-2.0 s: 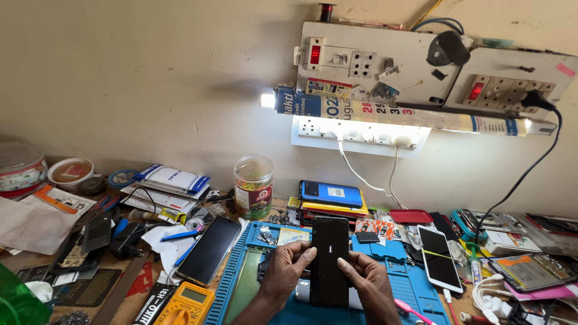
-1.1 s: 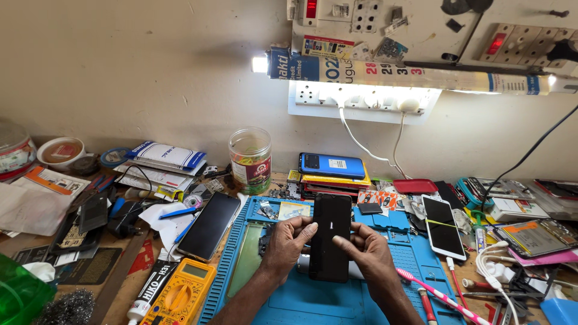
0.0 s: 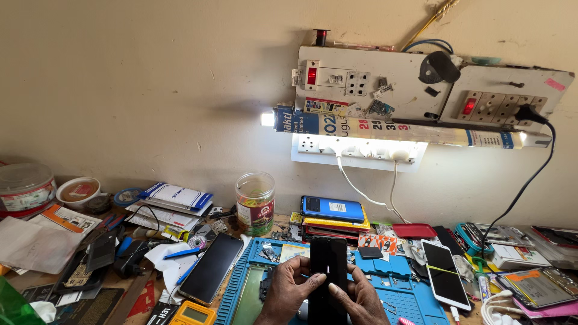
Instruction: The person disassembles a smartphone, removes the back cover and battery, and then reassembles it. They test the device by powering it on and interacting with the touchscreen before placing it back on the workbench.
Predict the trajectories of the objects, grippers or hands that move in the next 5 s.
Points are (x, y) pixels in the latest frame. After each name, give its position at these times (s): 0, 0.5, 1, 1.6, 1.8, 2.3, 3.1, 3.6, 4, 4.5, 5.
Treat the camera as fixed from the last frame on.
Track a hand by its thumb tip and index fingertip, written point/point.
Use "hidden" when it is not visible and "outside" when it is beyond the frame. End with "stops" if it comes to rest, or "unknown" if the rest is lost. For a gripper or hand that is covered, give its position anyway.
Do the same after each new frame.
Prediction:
black smartphone with open back: (328, 280) (329, 280) (315, 294) (309, 303) (319, 296) (324, 278) (315, 283) (308, 268) (284, 249) stops
left hand: (322, 275)/(321, 269) (312, 262)/(317, 269) (310, 258)/(306, 261) (315, 258)/(281, 223) (282, 239)/(281, 226) (303, 257)/(341, 262) (292, 259)/(325, 254) (281, 246)/(322, 247) (258, 234)/(295, 226) stops
right hand: (333, 283)/(340, 262) (339, 277)/(339, 266) (326, 291)/(321, 279) (317, 305)/(311, 286) (328, 295)/(323, 278) (320, 265)/(345, 228) (289, 270)/(310, 225) (371, 245)/(379, 222) (363, 267)/(364, 257) (339, 314)/(325, 300) (349, 291)/(348, 285)

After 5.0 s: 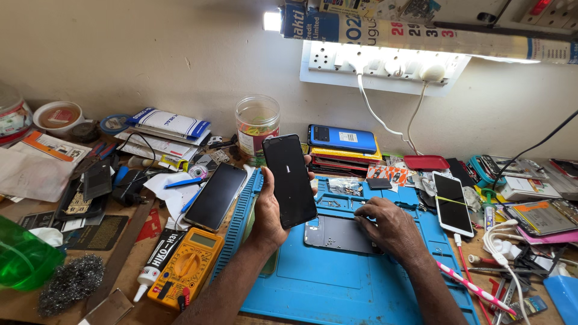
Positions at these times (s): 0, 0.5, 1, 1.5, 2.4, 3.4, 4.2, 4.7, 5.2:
black smartphone with open back: (290, 181) (288, 181) (288, 180) (289, 181) (297, 192) stops
left hand: (262, 166)/(301, 158) (260, 167)/(300, 158) (260, 168)/(300, 159) (261, 168)/(298, 158) (273, 176)/(308, 179) stops
right hand: (358, 223)/(357, 217) (319, 251)/(318, 247) (319, 249)/(317, 244) (318, 249)/(319, 245) (316, 250)/(315, 246) (316, 250)/(317, 245) (318, 249)/(315, 242) (314, 250)/(317, 245) (317, 245)/(317, 240)

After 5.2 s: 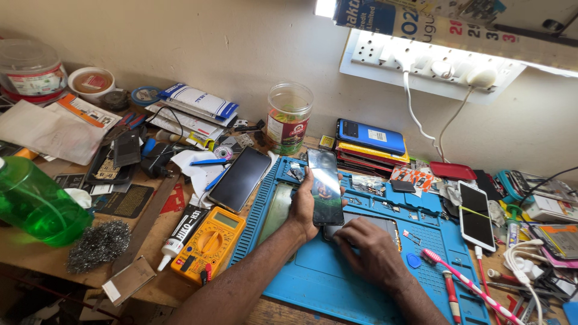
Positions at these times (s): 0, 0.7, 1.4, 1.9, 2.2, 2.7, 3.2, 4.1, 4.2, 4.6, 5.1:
black smartphone with open back: (325, 187) (320, 178) (316, 173) (316, 174) (317, 174) (323, 176) (355, 204) (359, 257) (358, 263) (359, 263) (367, 232)
grey phone back cover: (361, 233) (365, 239) (378, 238) (375, 240) (375, 242) (374, 241) (376, 242) (382, 244) stops
left hand: (304, 167)/(336, 174) (299, 160)/(331, 161) (293, 157)/(323, 155) (294, 158)/(325, 158) (295, 156)/(326, 158) (299, 160)/(331, 161) (335, 180)/(375, 193) (318, 160)/(324, 157) (319, 159)/(326, 157) (327, 165)/(334, 162) (361, 203)/(366, 198)
right hand: (339, 241)/(339, 236) (393, 230)/(392, 224) (415, 234)/(409, 225) (399, 236)/(400, 233) (397, 236)/(397, 232) (393, 239)/(397, 232) (361, 224)/(357, 218) (391, 282)/(388, 263) (390, 286)/(384, 269) (396, 290)/(390, 274) (383, 245)/(376, 235)

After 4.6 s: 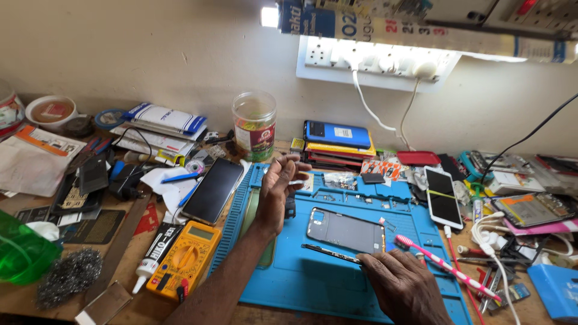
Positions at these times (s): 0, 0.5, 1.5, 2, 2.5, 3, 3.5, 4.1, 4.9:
black smartphone with open back: (336, 255) (340, 223) (340, 221) (356, 229) (334, 250) (333, 255) (338, 266) (365, 228) (359, 225)
left hand: (291, 165)/(299, 161) (328, 197)/(334, 191) (326, 190)/(335, 189) (300, 168)/(315, 171) (298, 167)/(309, 167) (297, 168)/(308, 168) (299, 167)/(309, 166) (306, 169)/(317, 172) (342, 216)/(351, 213)
right hand: (372, 274)/(365, 260) (356, 234)/(351, 225) (357, 234)/(351, 224) (380, 242)/(380, 228) (373, 269)/(360, 252) (371, 273)/(359, 256) (367, 291)/(358, 274) (389, 235)/(380, 227) (386, 250)/(392, 224)

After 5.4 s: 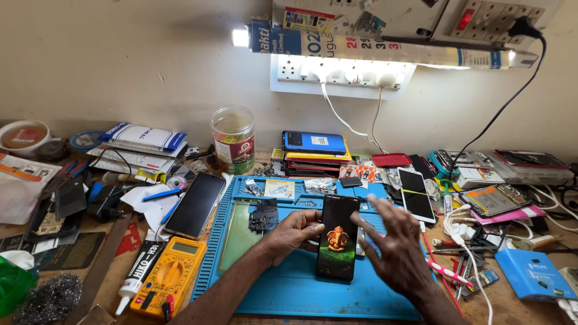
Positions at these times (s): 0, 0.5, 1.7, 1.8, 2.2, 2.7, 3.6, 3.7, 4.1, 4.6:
right hand: (360, 246)/(353, 219) (363, 270)/(359, 243) (343, 285)/(336, 259) (346, 280)/(340, 253) (361, 271)/(362, 252) (350, 271)/(352, 252) (350, 240)/(357, 206) (347, 248)/(353, 220) (351, 290)/(354, 268) (339, 308)/(335, 279)

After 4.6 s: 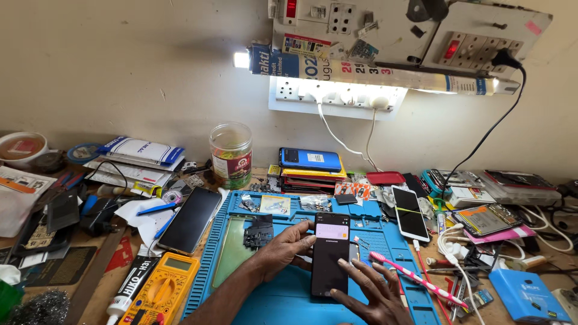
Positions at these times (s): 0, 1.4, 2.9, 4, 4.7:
black smartphone with open back: (331, 255) (307, 283) (312, 293) stops
grey phone back cover: (330, 251) (330, 251) (318, 246) (313, 244) (312, 244)
left hand: (316, 236)/(325, 230) (247, 181)/(259, 180) (300, 262)/(299, 223) stops
right hand: (332, 320)/(328, 291) (338, 305)/(324, 289) (330, 242)/(328, 237) (323, 234)/(319, 230) (320, 234)/(319, 227)

